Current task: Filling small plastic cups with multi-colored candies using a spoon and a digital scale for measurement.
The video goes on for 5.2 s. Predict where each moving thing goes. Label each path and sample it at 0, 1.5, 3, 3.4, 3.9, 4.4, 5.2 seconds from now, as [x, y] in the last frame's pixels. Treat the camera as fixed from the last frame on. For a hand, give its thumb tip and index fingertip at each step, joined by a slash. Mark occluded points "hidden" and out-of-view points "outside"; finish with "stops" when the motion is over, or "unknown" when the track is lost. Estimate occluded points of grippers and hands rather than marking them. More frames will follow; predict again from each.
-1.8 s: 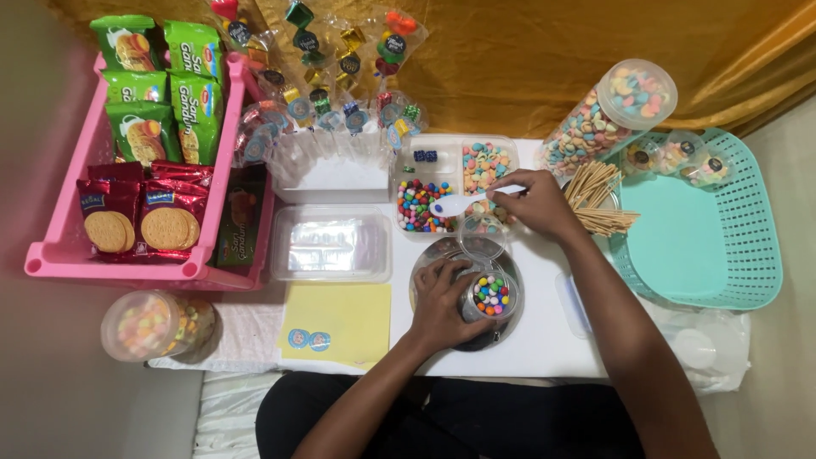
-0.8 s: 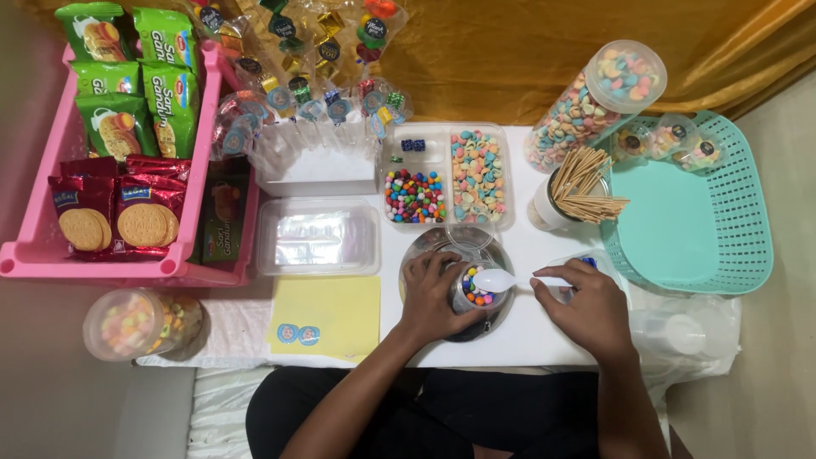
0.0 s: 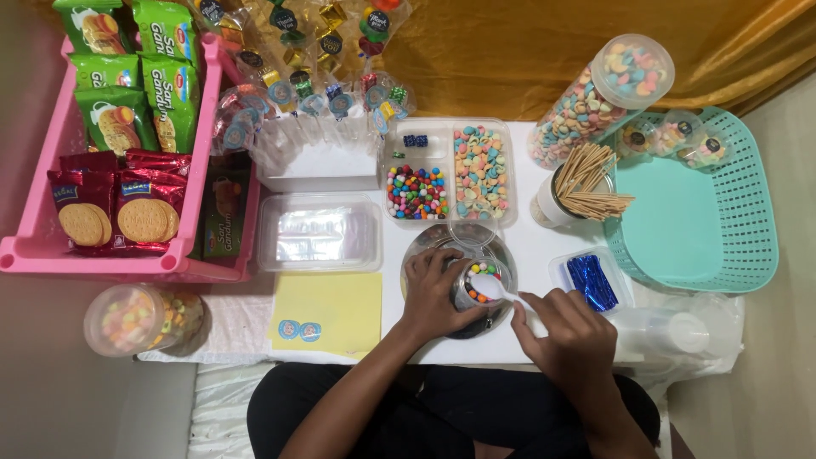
white plastic spoon: [511, 297] [519, 296] [521, 291] [520, 290] [519, 289] [513, 290] [535, 296]
right hand: [521, 298]/[525, 297] [524, 292]/[529, 302] [527, 291]/[531, 293] [528, 289]/[530, 293] [527, 290]/[529, 295] [521, 290]/[524, 296] [549, 301]/[548, 299]

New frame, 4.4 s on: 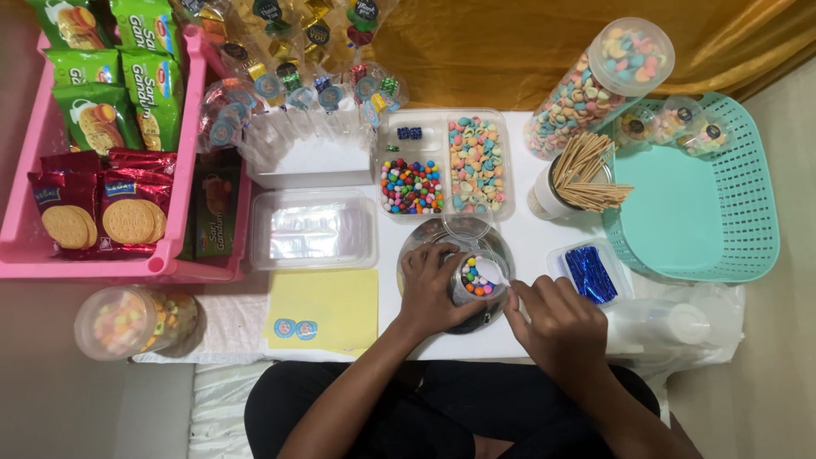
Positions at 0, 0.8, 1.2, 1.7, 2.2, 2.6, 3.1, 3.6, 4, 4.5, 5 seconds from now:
white plastic spoon: [509, 284] [531, 290] [514, 295] [546, 252] [523, 246] [518, 249] [516, 243] [491, 177] [457, 162] stops
right hand: [517, 284]/[520, 290] [545, 295]/[545, 293] [522, 294]/[527, 305] [556, 257]/[557, 249] [535, 252]/[534, 247] [532, 256]/[531, 251] [530, 253]/[527, 241] [493, 180]/[499, 174] [456, 163]/[467, 159] [457, 165]/[461, 160] [467, 166]/[467, 162]

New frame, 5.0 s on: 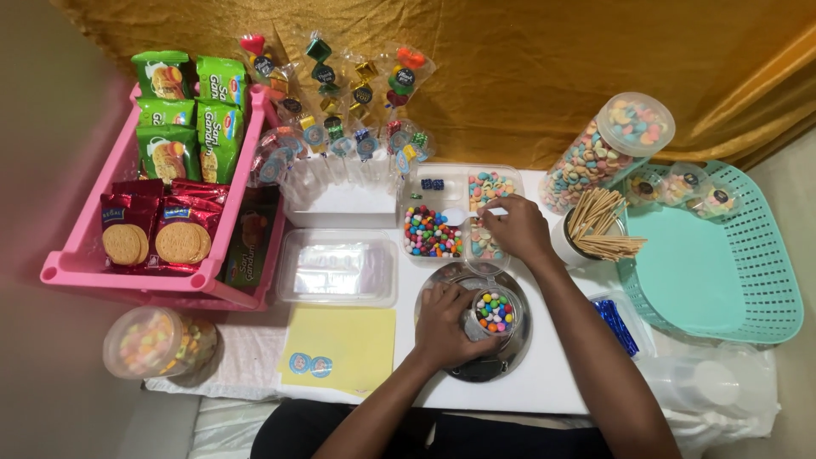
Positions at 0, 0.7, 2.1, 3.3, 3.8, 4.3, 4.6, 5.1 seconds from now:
white plastic spoon: [474, 214] [504, 240] [531, 316] [530, 323] [535, 321] [514, 285] stops
right hand: [483, 216]/[483, 213] [516, 243]/[518, 236] [536, 320]/[542, 314] [539, 325]/[537, 329] [544, 323]/[547, 325] [525, 292]/[527, 276] [526, 293]/[525, 282] [522, 297]/[524, 287]

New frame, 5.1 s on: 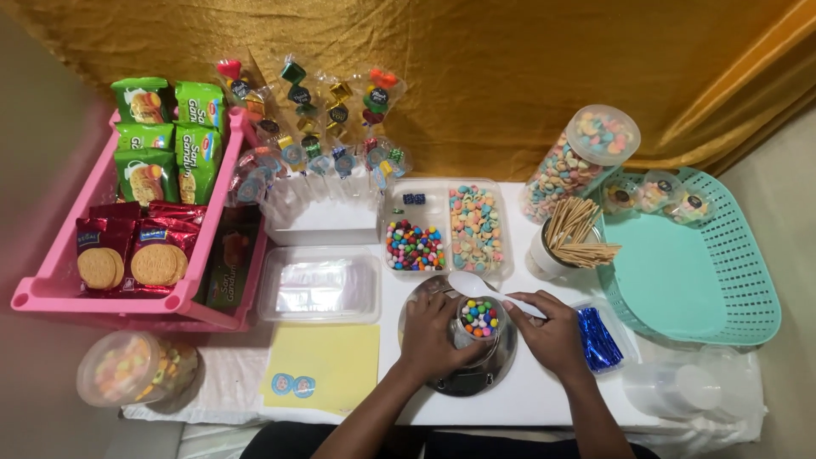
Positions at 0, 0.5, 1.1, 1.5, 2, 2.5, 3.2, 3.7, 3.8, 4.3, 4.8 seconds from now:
white plastic spoon: [497, 296] [499, 296] [515, 282] [510, 282] [464, 240] [446, 232] [448, 233] [462, 238] [474, 249] [517, 305] [521, 311]
right hand: [506, 307]/[508, 297] [506, 302]/[506, 298] [529, 290]/[525, 290] [518, 289]/[521, 285] [469, 239]/[471, 234] [452, 234]/[455, 228] [459, 235]/[457, 229] [478, 238]/[474, 230] [483, 249]/[483, 238] [533, 307]/[530, 298] [534, 312]/[534, 305]

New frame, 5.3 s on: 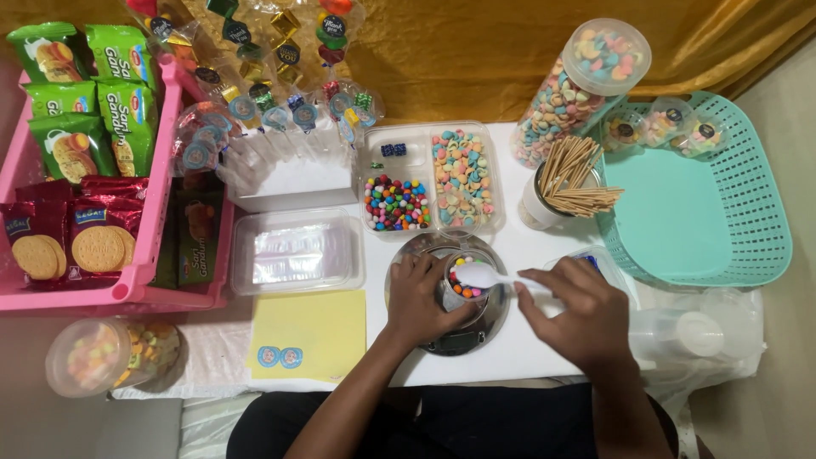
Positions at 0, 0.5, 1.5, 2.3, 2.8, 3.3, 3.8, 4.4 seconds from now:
white plastic spoon: [506, 278] [511, 269] [515, 270] [513, 278] [511, 278] [505, 274] [506, 266] [500, 241]
right hand: [519, 288]/[520, 280] [525, 279]/[530, 270] [527, 279]/[532, 270] [527, 281]/[527, 277] [523, 288]/[527, 278] [515, 280]/[522, 271] [515, 274]/[519, 265] [514, 252]/[514, 244]

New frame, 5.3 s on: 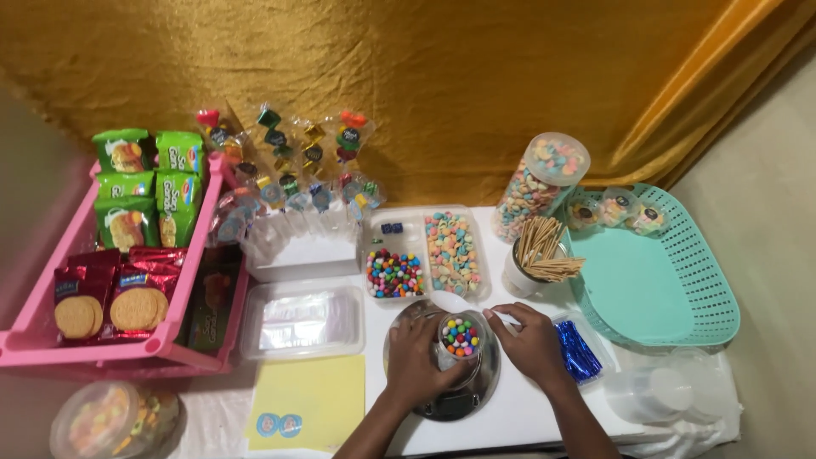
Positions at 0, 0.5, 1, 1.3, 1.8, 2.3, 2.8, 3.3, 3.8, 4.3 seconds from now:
white plastic spoon: [477, 310] [478, 309] [472, 297] [438, 268] [429, 265] [424, 268] [451, 281] [489, 322] stops
right hand: [486, 316]/[489, 313] [490, 314]/[493, 313] [481, 299]/[484, 297] [450, 269]/[456, 267] [435, 262]/[440, 257] [432, 264]/[439, 260] [463, 278]/[468, 273] [499, 322]/[506, 316] [492, 331]/[496, 322] [500, 329]/[502, 323]

